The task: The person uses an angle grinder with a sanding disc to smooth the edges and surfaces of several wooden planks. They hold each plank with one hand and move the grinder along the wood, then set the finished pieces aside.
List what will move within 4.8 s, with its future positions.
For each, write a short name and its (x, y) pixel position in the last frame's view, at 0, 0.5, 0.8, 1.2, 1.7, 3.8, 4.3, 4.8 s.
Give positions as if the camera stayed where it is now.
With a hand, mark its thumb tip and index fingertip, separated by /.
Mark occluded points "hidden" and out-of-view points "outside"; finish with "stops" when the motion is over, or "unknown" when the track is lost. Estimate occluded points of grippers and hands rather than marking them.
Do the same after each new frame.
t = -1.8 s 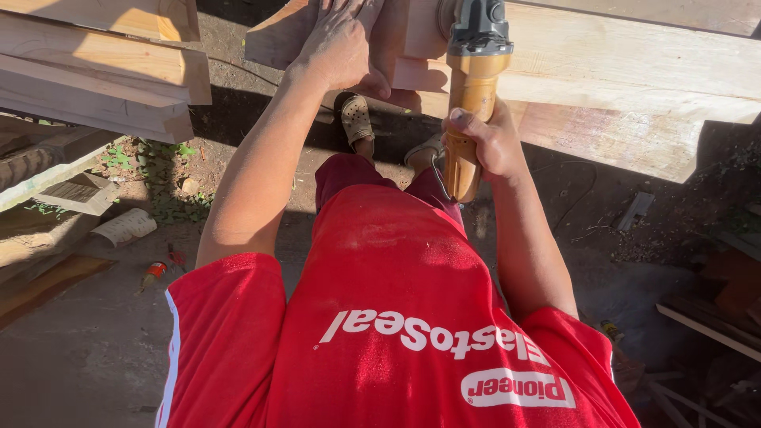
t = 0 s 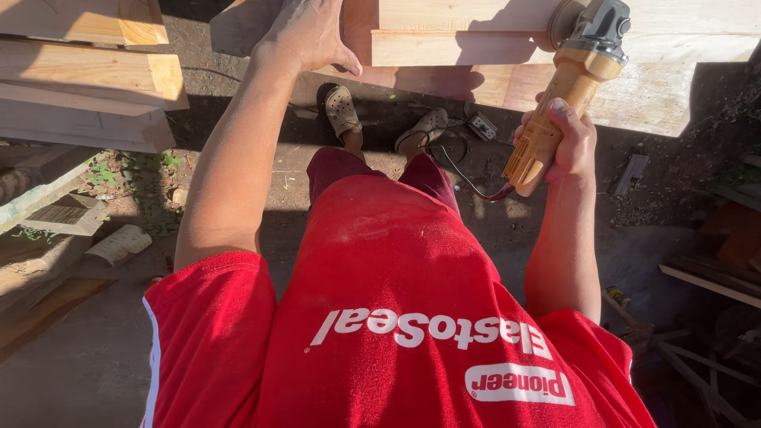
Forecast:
yellow angle grinder: (567, 90) (464, 82) (539, 83) (433, 66) (446, 61) (431, 60) (548, 63) (505, 104)
pale wooden plank with mitered ends: (571, 26) (576, 22) (578, 23) (579, 23) (578, 29) hidden outside (544, 36)
left hand: (358, 74)/outside (340, 48)/(332, 15) unknown
right hand: (551, 104)/(542, 96) (444, 111)/(446, 99) (522, 94)/(516, 90) (419, 92)/(423, 80) (426, 77)/(426, 68) (409, 89)/(415, 72) (536, 77)/(526, 67) (482, 129)/(485, 112)

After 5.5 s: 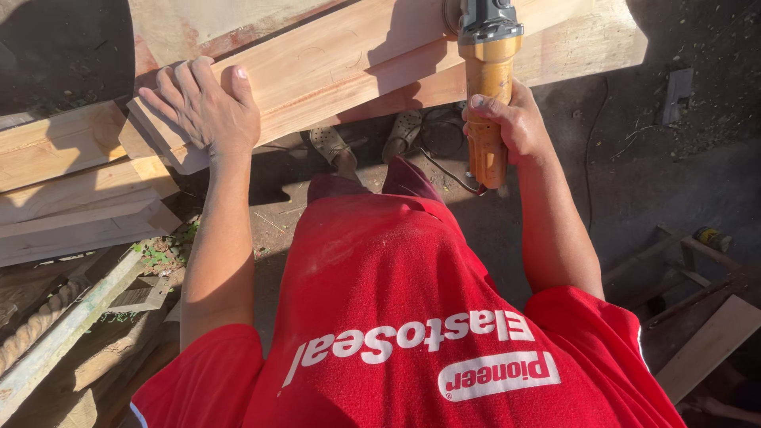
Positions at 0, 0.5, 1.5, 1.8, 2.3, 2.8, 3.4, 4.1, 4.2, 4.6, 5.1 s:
yellow angle grinder: (489, 78) (585, 38) (534, 58) (431, 92) (446, 78) (370, 71) outside (558, 25) (538, 31) (531, 52) (590, 46)
pale wooden plank with mitered ends: (380, 50) (367, 46) (356, 44) (359, 41) (357, 38) (364, 36) (374, 38) (377, 37) (376, 39) (382, 44) (391, 41)
left hand: (235, 73)/(209, 67) (214, 69)/(195, 70) (216, 56)/(186, 31) (220, 49)/(193, 31) (195, 39)/(194, 43) (195, 36)/(199, 49) (197, 37)/(195, 53) (192, 46)/(195, 48) (195, 44)/(196, 53) (199, 47)/(199, 59) (218, 39)/(212, 49)
right hand: (474, 100)/(475, 87) (570, 54)/(563, 48) (526, 69)/(519, 67) (419, 107)/(419, 100) (435, 94)/(436, 94) (359, 91)/(364, 81) (571, 12)/(561, 17) (548, 35)/(541, 33) (526, 44)/(522, 39) (516, 68)/(513, 62) (569, 59)/(561, 60)

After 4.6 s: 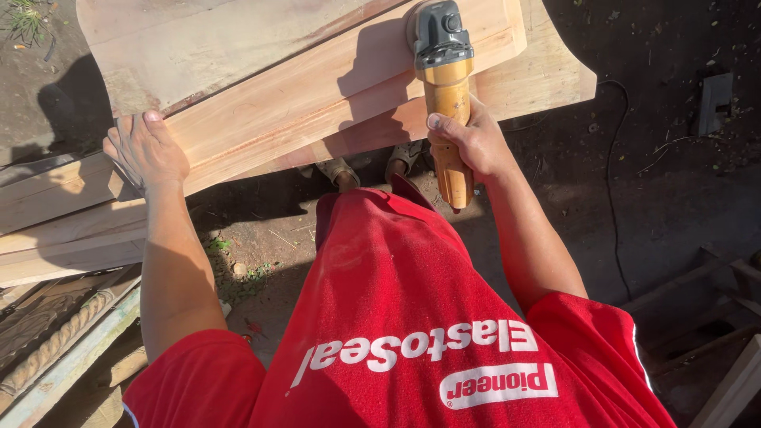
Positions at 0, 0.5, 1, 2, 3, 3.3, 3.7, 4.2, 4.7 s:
yellow angle grinder: (447, 100) (506, 90) (364, 132) (385, 98) (263, 144) (327, 120) (396, 89) (505, 43) (433, 90)
pale wooden plank with mitered ends: (333, 88) (339, 86) (354, 74) (373, 53) (364, 58) (363, 59) (345, 73) (303, 86) (294, 85)
left hand: (150, 115)/(157, 122) (165, 106)/(167, 111) (221, 90)/(190, 61) (227, 136)/(202, 109) (259, 171)/(190, 137) (252, 180)/(184, 139) (319, 149)/(264, 88) (320, 135)/(258, 67) (279, 128)/(228, 74)
right hand: (431, 118)/(435, 108) (484, 105)/(484, 103) (358, 155)/(361, 135) (376, 116)/(381, 108) (264, 176)/(271, 153) (321, 146)/(330, 128) (385, 108)/(390, 95) (491, 59)/(491, 54) (429, 111)/(430, 102)

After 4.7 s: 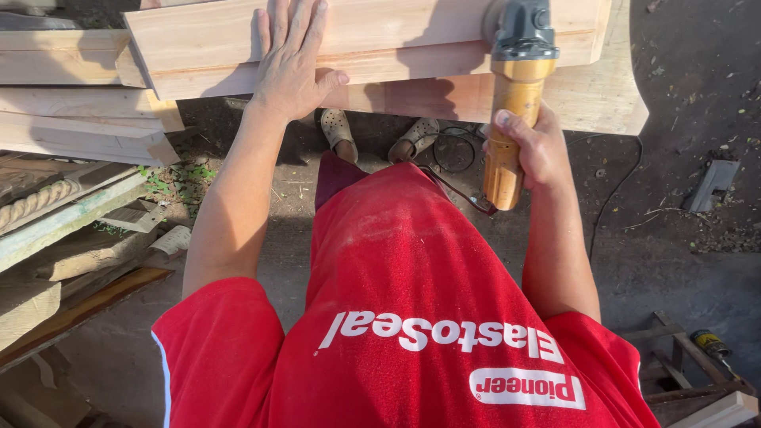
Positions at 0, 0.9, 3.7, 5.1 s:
yellow angle grinder: (517, 95) (422, 137) (403, 135) (615, 174)
pale wooden plank with mitered ends: (375, 38) hidden (394, 43) outside
right hand: (506, 114)/(507, 106) (411, 178)/(413, 146) (387, 168)/(397, 140) (591, 203)/(583, 171)

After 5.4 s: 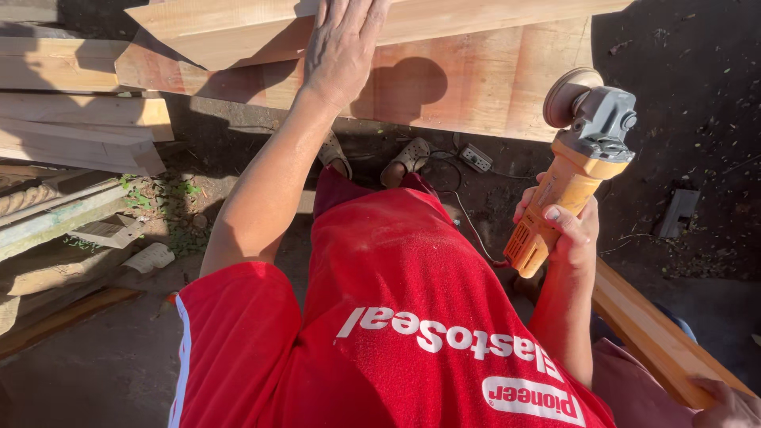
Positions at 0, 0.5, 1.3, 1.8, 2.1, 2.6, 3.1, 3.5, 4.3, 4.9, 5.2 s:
yellow angle grinder: (572, 181) (449, 127) (348, 125) (324, 116) (296, 122) (341, 123) (358, 117) (440, 116) (516, 115) (459, 127) (609, 120)
pale wooden plank with mitered ends: (386, 14) (465, 49) (431, 45) (421, 46) (419, 55) (439, 40) (440, 36) (444, 33) (454, 47) (478, 50) (492, 52)
left hand: (363, 28)/outside (291, 91)/(256, 45) (298, 85)/(262, 47) (297, 84)/(259, 51) (296, 83)/(261, 53) (302, 78)/(267, 45) (298, 79)/(264, 43) (290, 80)/(262, 49) (276, 64)/(245, 46) (351, 78)/(344, 39) (351, 94)/(335, 53)
right hand: (552, 214)/(545, 176) (439, 166)/(436, 142) (332, 153)/(345, 137) (308, 146)/(324, 130) (283, 148)/(300, 131) (323, 150)/(339, 134) (341, 145)/(355, 132) (422, 138)/(427, 127) (500, 129)/(503, 122) (450, 154)/(459, 131) (587, 132)/(584, 126)

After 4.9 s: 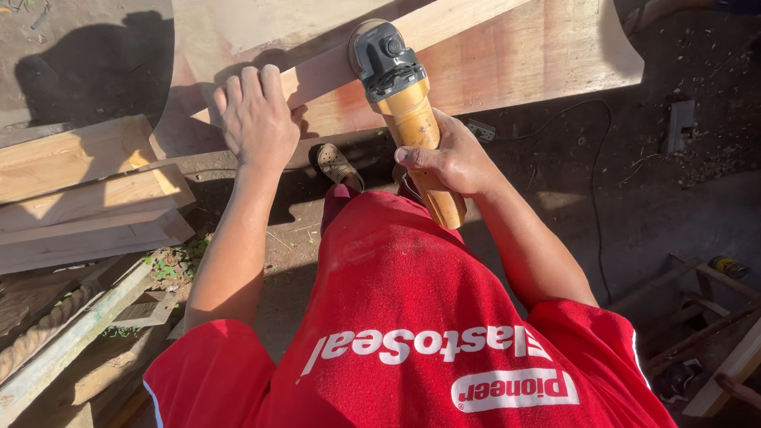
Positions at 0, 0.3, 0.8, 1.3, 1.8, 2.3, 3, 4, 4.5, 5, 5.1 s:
yellow angle grinder: (408, 119) (553, 64) (691, 10) outside (629, 23) (607, 36) (535, 62) (484, 74) (482, 67) (368, 118) (376, 116)
pale wooden plank with mitered ends: (404, 36) (420, 32) (418, 29) (401, 27) (410, 21) (406, 21) (392, 31) (445, 8) outside (462, 6) (460, 5)
left hand: (292, 102)/(270, 68) (297, 117)/(267, 84) (283, 124)/(254, 93) (270, 129)/(238, 104) (272, 125)/(239, 101) (272, 126)/(239, 102) (281, 119)/(254, 95) (307, 99)/(287, 66) (305, 91)/(264, 59) (279, 84)/(280, 79) (275, 84)/(271, 75)
right hand: (407, 148)/(410, 122) (534, 83)/(531, 78) (684, 7)/(671, 7) (630, 22)/(621, 11) (623, 48)/(616, 36) (601, 62)/(593, 46) (529, 89)/(520, 74) (478, 99)/(472, 87) (482, 94)/(474, 81) (368, 151)/(366, 127) (375, 146)/(373, 122)

